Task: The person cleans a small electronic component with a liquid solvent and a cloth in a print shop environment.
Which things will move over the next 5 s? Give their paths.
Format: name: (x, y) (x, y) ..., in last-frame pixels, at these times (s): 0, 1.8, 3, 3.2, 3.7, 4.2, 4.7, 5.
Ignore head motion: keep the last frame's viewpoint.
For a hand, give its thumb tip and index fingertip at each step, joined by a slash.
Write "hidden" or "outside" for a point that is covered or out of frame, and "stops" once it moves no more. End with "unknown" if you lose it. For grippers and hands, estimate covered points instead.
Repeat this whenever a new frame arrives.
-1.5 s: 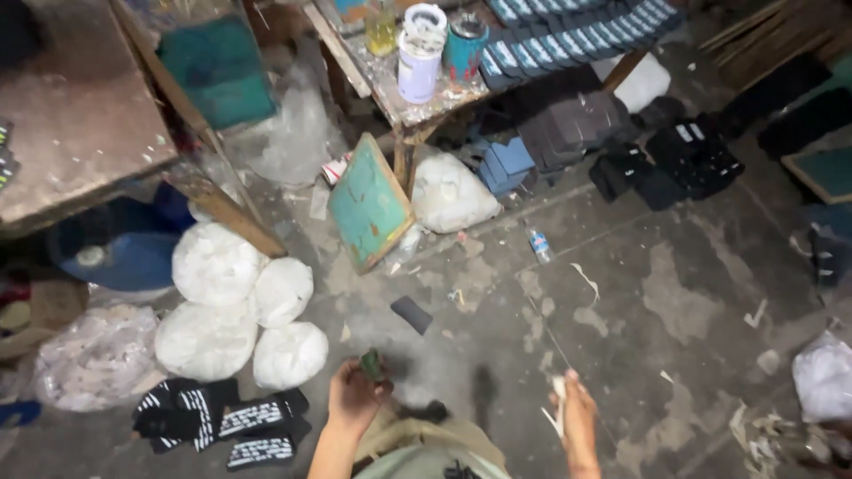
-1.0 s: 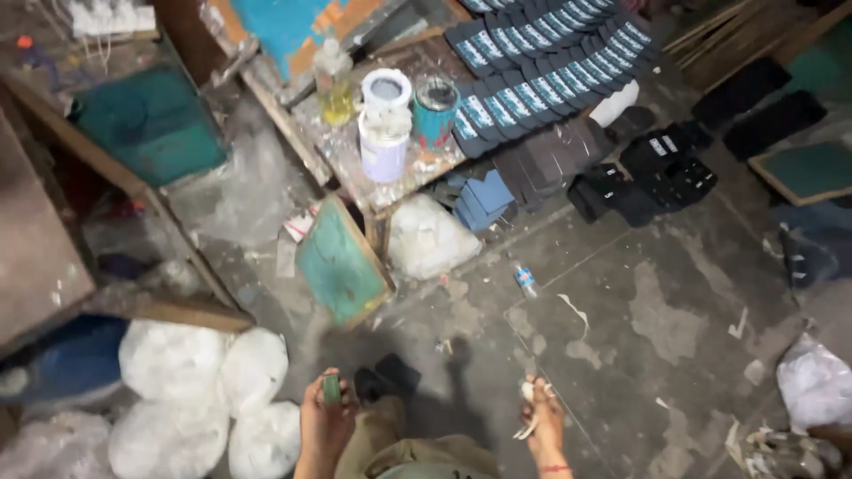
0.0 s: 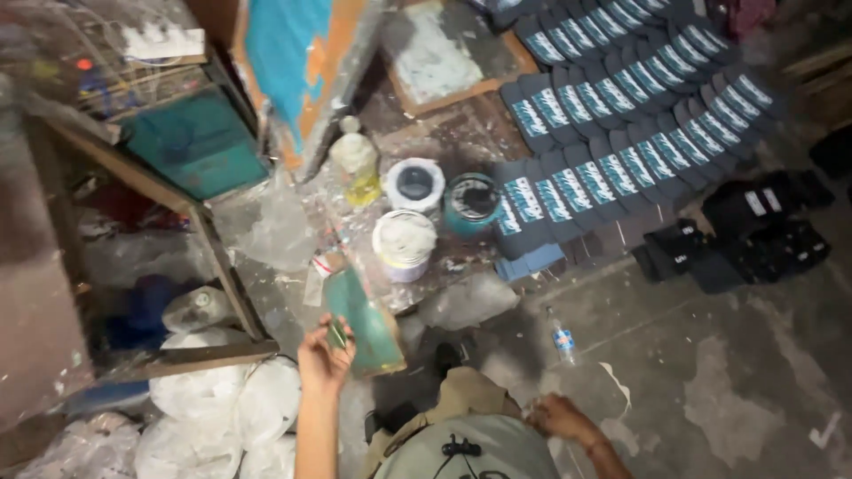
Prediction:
small green component: (338, 334) hidden outside (376, 457) (384, 434) (391, 414) (397, 417) (400, 419)
white cloth strip: hidden hidden (473, 461) (468, 408) (449, 388) (466, 406) (459, 432) (459, 431)
clear bottle of yellow solvent: (355, 162) (312, 316) (461, 450) (462, 399) (444, 373) stops
left hand: (324, 332)/(327, 320) (327, 332)/(283, 306) outside (369, 447)/(381, 445) (390, 421)/(382, 422) (401, 418)/(391, 408) (401, 422)/(397, 414) (400, 410)/(401, 410)
right hand: (528, 414)/(524, 408) (522, 362)/(525, 361) (461, 469)/(469, 452) (461, 411)/(470, 402) (444, 385)/(450, 376) (463, 401)/(470, 395) (454, 432)/(460, 427) (453, 433)/(463, 431)

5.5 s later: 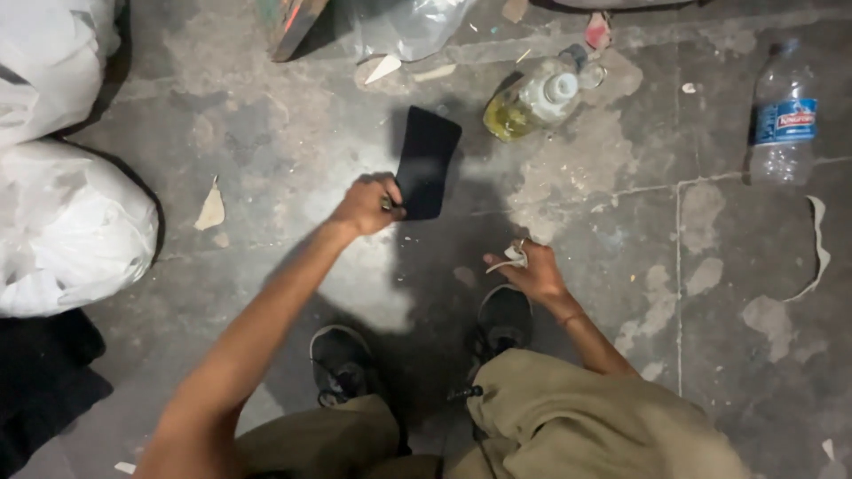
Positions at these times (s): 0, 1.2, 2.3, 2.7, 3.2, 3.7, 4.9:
small green component: (387, 202) (403, 181) (415, 171) (423, 156) (441, 148) (436, 152) (429, 154)
white cloth strip: (513, 257) (538, 232) (518, 220) stops
clear bottle of yellow solvent: (531, 102) (531, 102) (497, 152) (486, 160) (469, 162) (445, 168) (450, 173)
left hand: (402, 216)/(397, 206) (393, 185)/(398, 158) (398, 173)/(405, 152) (400, 157)/(409, 137) (420, 153)/(433, 126) (419, 157)/(430, 129) (412, 162)/(423, 133)
right hand: (488, 259)/(511, 260) (533, 247)/(553, 185) (485, 181)/(514, 119) (484, 183)/(490, 116) (492, 184)/(484, 109) (477, 179)/(470, 112) (489, 191)/(495, 116)

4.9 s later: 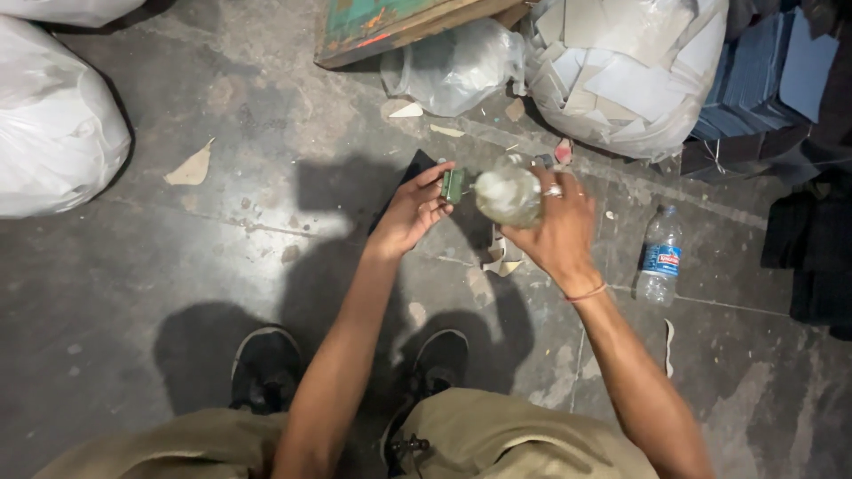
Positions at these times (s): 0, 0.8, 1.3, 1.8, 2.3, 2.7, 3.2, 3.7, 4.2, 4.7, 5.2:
small green component: (453, 185) (455, 192) (464, 198) (474, 187) (467, 194) (465, 196) (463, 197) (464, 194) (463, 196) (464, 194) (458, 200)
clear bottle of yellow solvent: (510, 194) (544, 209) stops
left hand: (437, 186)/(452, 167) (440, 195)/(452, 173) (447, 200)/(462, 180) (439, 193)/(444, 196) (444, 194)/(455, 195) (443, 200)/(454, 202) (445, 198)/(460, 185) (448, 194)/(463, 178) (446, 200)/(461, 183) (442, 193)/(459, 179) (444, 203)/(455, 191)
right hand: (503, 228)/(531, 170) (500, 262)/(528, 244) (457, 228)/(476, 175) (466, 207)/(483, 173) (463, 209)/(478, 176) (462, 211)/(474, 178) (461, 214)/(472, 177) (460, 215)/(475, 177) (456, 216)/(471, 176) (457, 215)/(473, 176) (478, 221)/(496, 192)

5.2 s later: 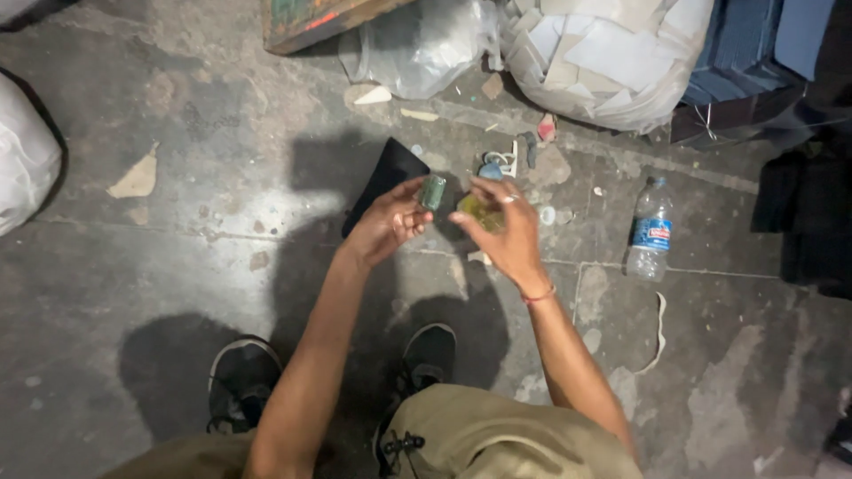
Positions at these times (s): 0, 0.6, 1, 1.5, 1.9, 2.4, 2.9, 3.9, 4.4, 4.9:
small green component: (433, 192) (432, 192) (428, 188) (438, 193) (435, 198) (430, 199) (424, 202) (392, 217) (378, 219) (387, 217)
white cloth strip: (478, 257) (477, 251) (479, 283) (460, 194) (448, 204) (479, 221) (447, 222) (421, 238) (420, 237) (423, 251)
left hand: (417, 197)/(429, 181) (411, 196)/(424, 182) (411, 191)/(422, 178) (420, 194)/(433, 181) (421, 204)/(431, 189) (415, 194)/(430, 182) (411, 196)/(423, 182) (388, 209)/(388, 198) (377, 216)/(367, 202) (382, 228)/(385, 202)
right hand: (451, 217)/(469, 184) (475, 257)/(474, 237) (491, 283)/(481, 273) (463, 198)/(461, 170) (448, 201)/(447, 189) (487, 211)/(480, 197) (457, 234)/(447, 200) (428, 263)/(429, 230) (423, 255)/(427, 239) (425, 261)/(430, 249)

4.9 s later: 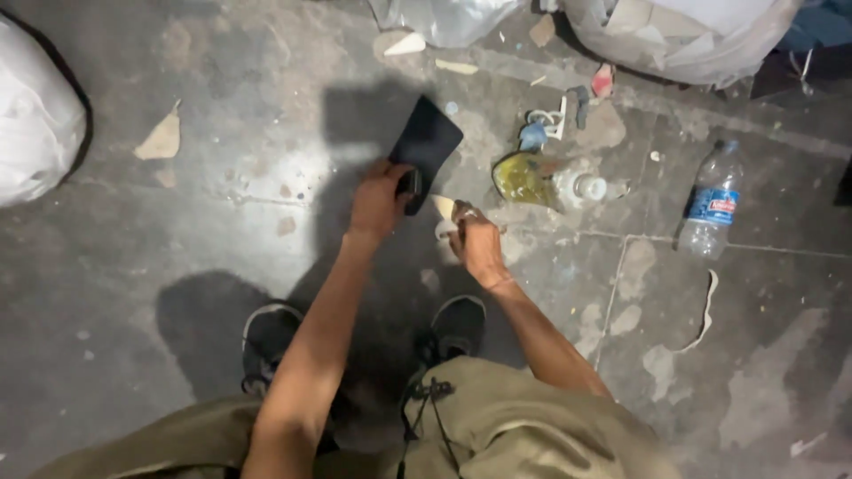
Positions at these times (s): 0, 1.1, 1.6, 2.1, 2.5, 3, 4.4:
white cloth strip: (447, 221) (447, 199) (407, 188) (406, 175) (410, 185) (413, 180) (418, 181)
right hand: (450, 230)/(456, 218) (451, 200)/(454, 194) (408, 198)/(401, 187) (416, 189)/(405, 181) (412, 196)/(403, 186) (421, 184)/(416, 175) (420, 187)/(416, 177)

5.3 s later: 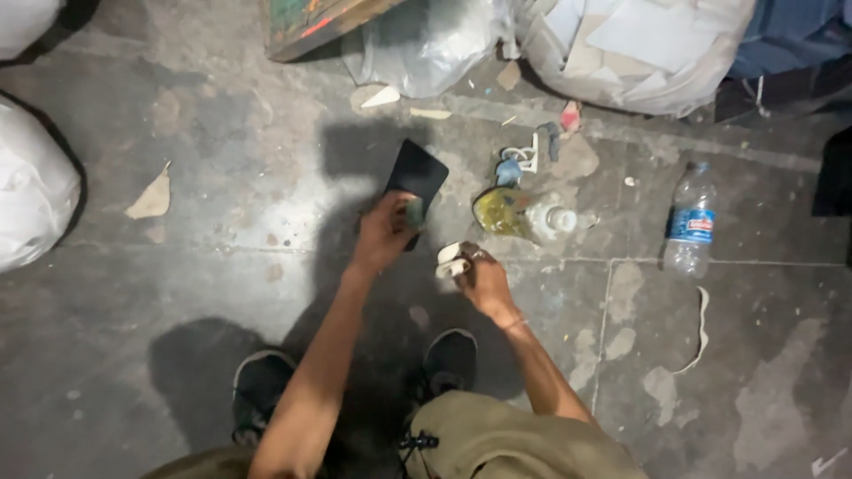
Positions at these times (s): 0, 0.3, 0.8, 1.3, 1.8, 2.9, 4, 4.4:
small green component: (414, 212) (460, 202) (453, 197) (470, 205) (475, 197) (452, 194) (486, 189) (487, 196)
left hand: (414, 228)/(414, 200) (453, 216)/(457, 187) (442, 207)/(444, 175) (455, 225)/(465, 161) (447, 202)/(459, 160) (433, 187)/(448, 187) (465, 189)/(479, 185) (467, 195)/(479, 192)
right hand: (457, 271)/(460, 243) (458, 234)/(473, 191) (455, 211)/(455, 187) (470, 230)/(493, 178) (465, 221)/(493, 181) (505, 259)/(559, 237) (533, 247)/(568, 177) (538, 244)/(561, 176)

